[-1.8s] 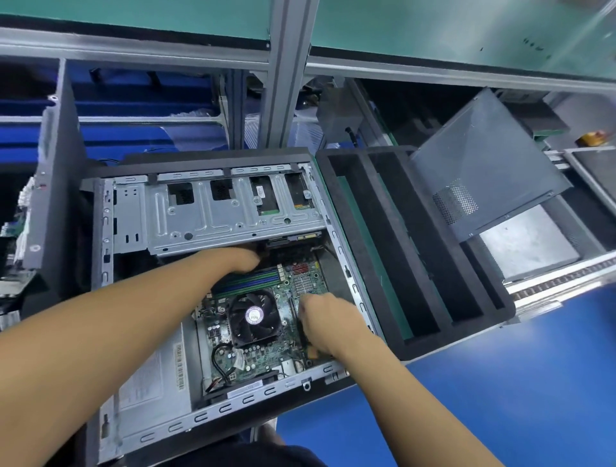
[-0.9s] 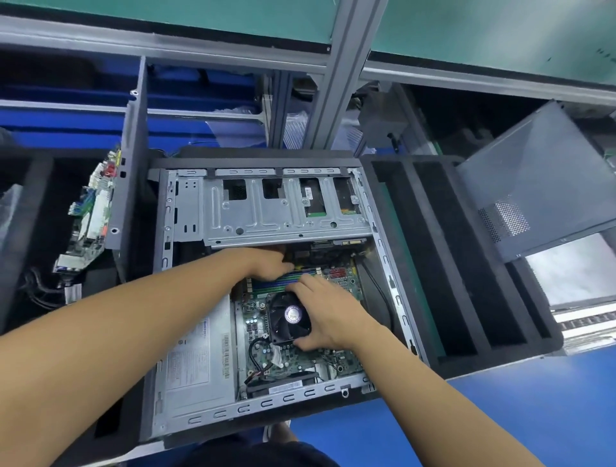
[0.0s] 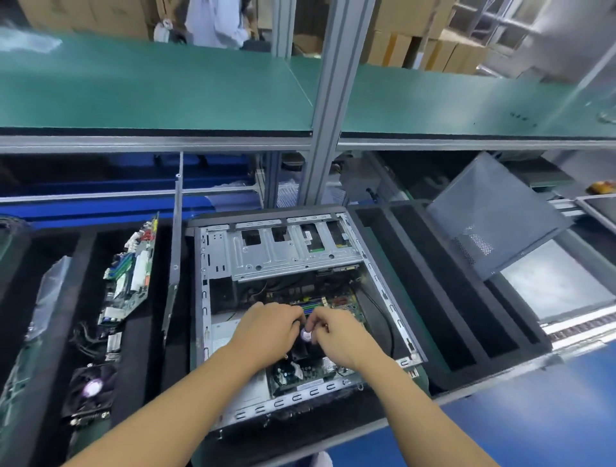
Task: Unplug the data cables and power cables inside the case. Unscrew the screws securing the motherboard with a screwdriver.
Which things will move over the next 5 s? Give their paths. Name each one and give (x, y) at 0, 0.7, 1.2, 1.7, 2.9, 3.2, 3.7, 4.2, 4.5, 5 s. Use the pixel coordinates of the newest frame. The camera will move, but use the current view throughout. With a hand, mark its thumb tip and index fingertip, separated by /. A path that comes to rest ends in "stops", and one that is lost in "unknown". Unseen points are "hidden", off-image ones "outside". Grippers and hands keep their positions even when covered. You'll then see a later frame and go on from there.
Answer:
yellow and black screwdriver: hidden (404, 341) (387, 335) (432, 281) (283, 343) (285, 353) (285, 355) (281, 360) (282, 358) (284, 352)
left hand: (296, 316)/(302, 321) (406, 296)/(417, 294) (398, 303)/(405, 299) (387, 292)/(394, 267) (278, 300)/(287, 305) stops
right hand: (322, 325)/(308, 332) (418, 313)/(411, 312) (387, 336)/(389, 333) (420, 275)/(426, 275) (272, 345)/(282, 337) (274, 356)/(282, 348) (274, 361)/(284, 352) (266, 370)/(285, 353) (278, 361)/(278, 359) (275, 357)/(276, 343)

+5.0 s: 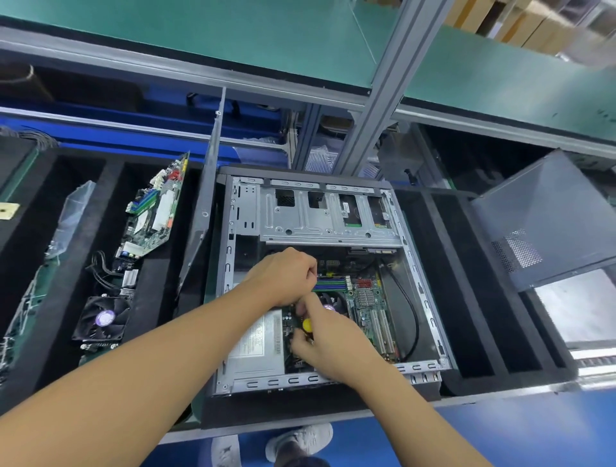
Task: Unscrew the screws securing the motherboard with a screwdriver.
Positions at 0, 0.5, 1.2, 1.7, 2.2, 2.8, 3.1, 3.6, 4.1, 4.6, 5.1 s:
right hand: (295, 330)/(298, 316) (291, 325)/(297, 326) (299, 338)/(300, 326) (294, 330)/(293, 320) (292, 321)/(288, 327) (296, 334)/(287, 330) (289, 334)/(291, 312) (290, 339)/(288, 319) (290, 336)/(282, 324) (299, 335)/(288, 324) (301, 333)/(291, 314)

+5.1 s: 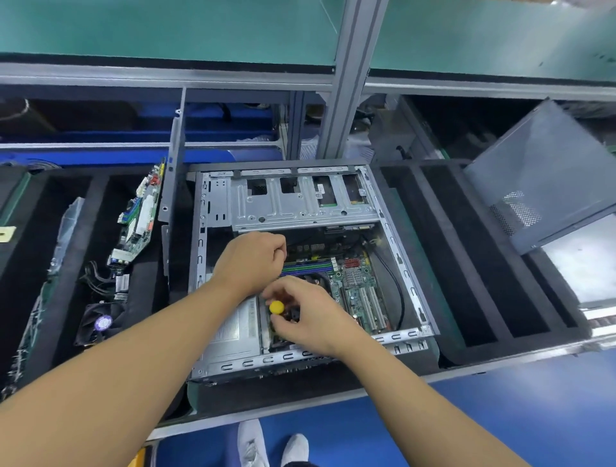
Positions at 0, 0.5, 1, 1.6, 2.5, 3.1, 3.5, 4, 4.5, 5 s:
yellow and black screwdriver: (276, 311) (281, 310) (283, 311) (274, 313) (279, 304) (278, 308) (276, 308) (279, 309) (277, 311) (273, 324)
right hand: (273, 315)/(262, 297) (266, 316)/(272, 297) (263, 315)/(259, 308) (278, 312)/(260, 308) (265, 311)/(264, 308) (275, 308)/(270, 297) (277, 305)/(264, 290) (265, 311)/(267, 303) (260, 319)/(259, 314) (267, 313)/(257, 314)

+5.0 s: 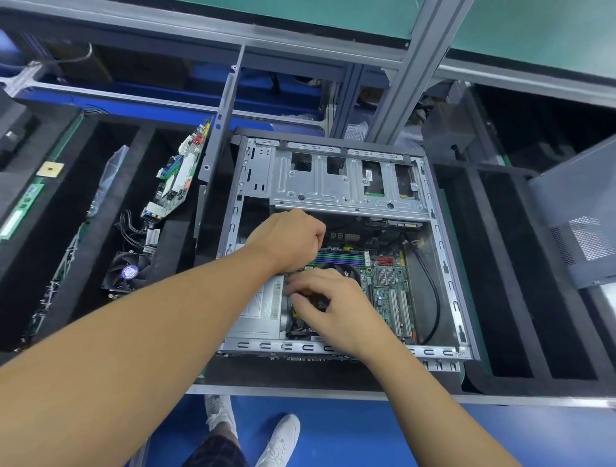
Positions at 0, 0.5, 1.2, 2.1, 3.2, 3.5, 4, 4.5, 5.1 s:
yellow and black screwdriver: (297, 310) (304, 308) (302, 308) (313, 292) (361, 285) (377, 276) (368, 277) (428, 257) (582, 281)
left hand: (307, 233)/(314, 250) (307, 233)/(314, 250) (308, 233)/(315, 250) (304, 250)/(303, 257) (293, 302)/(290, 303) (270, 309)/(285, 300) (280, 308)/(287, 304) (360, 283)/(356, 278) (512, 278)/(508, 276)
right hand: (294, 297)/(283, 296) (300, 283)/(290, 289) (297, 285)/(290, 287) (300, 287)/(302, 292) (358, 266)/(359, 270) (384, 258)/(383, 264) (373, 259)/(373, 266) (447, 238)/(446, 240) (580, 278)/(598, 292)

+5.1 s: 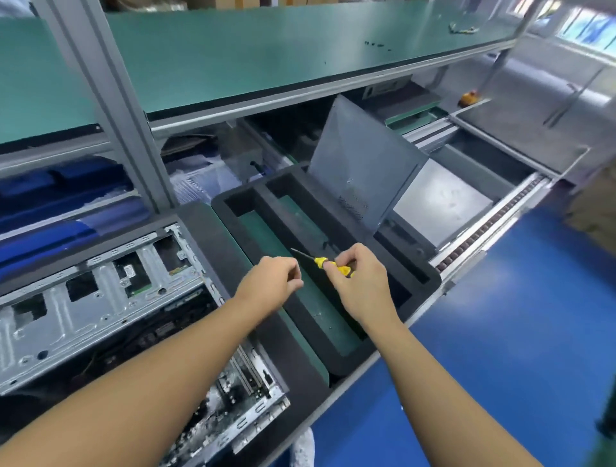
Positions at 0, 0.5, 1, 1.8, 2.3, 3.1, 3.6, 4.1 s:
yellow and black screwdriver: (326, 264) (370, 265) (364, 278) (233, 262) (192, 296) (203, 376) (211, 396) (215, 400)
left hand: (299, 281)/(294, 283) (325, 306)/(326, 306) (317, 320)/(314, 319) (270, 302)/(267, 291) (172, 352)/(188, 348) (210, 381)/(215, 375) (228, 419)/(229, 393) (235, 417)/(229, 394)
right hand: (325, 262)/(338, 267) (373, 270)/(381, 274) (367, 281)/(376, 284) (238, 262)/(246, 256) (192, 290)/(200, 277) (201, 369)/(197, 369) (204, 393)/(204, 386) (209, 396)/(209, 389)

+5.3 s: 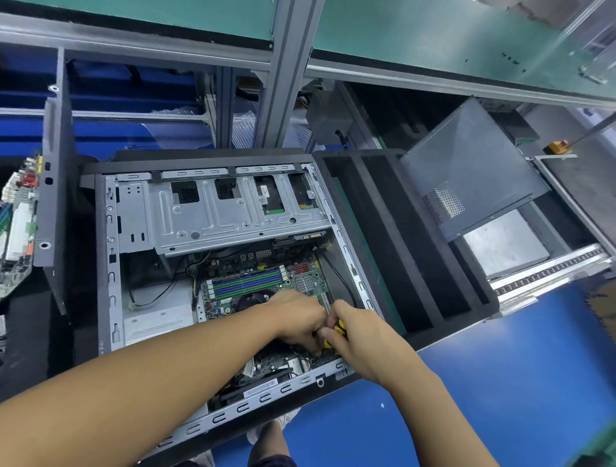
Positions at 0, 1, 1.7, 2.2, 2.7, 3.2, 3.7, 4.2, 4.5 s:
left hand: (321, 351)/(311, 337) (322, 357)/(318, 340) (334, 358)/(331, 338) (334, 354)/(331, 330) (333, 355)/(328, 338) (332, 351)/(327, 337) (331, 352)/(328, 340) (330, 348)/(333, 337) (331, 354)/(330, 330)
right hand: (322, 326)/(334, 328) (337, 335)/(335, 328) (330, 327)/(341, 322) (325, 322)/(349, 323) (326, 329)/(340, 322) (335, 334)/(333, 326) (337, 336)/(333, 328) (337, 334)/(336, 326) (320, 320)/(352, 325)

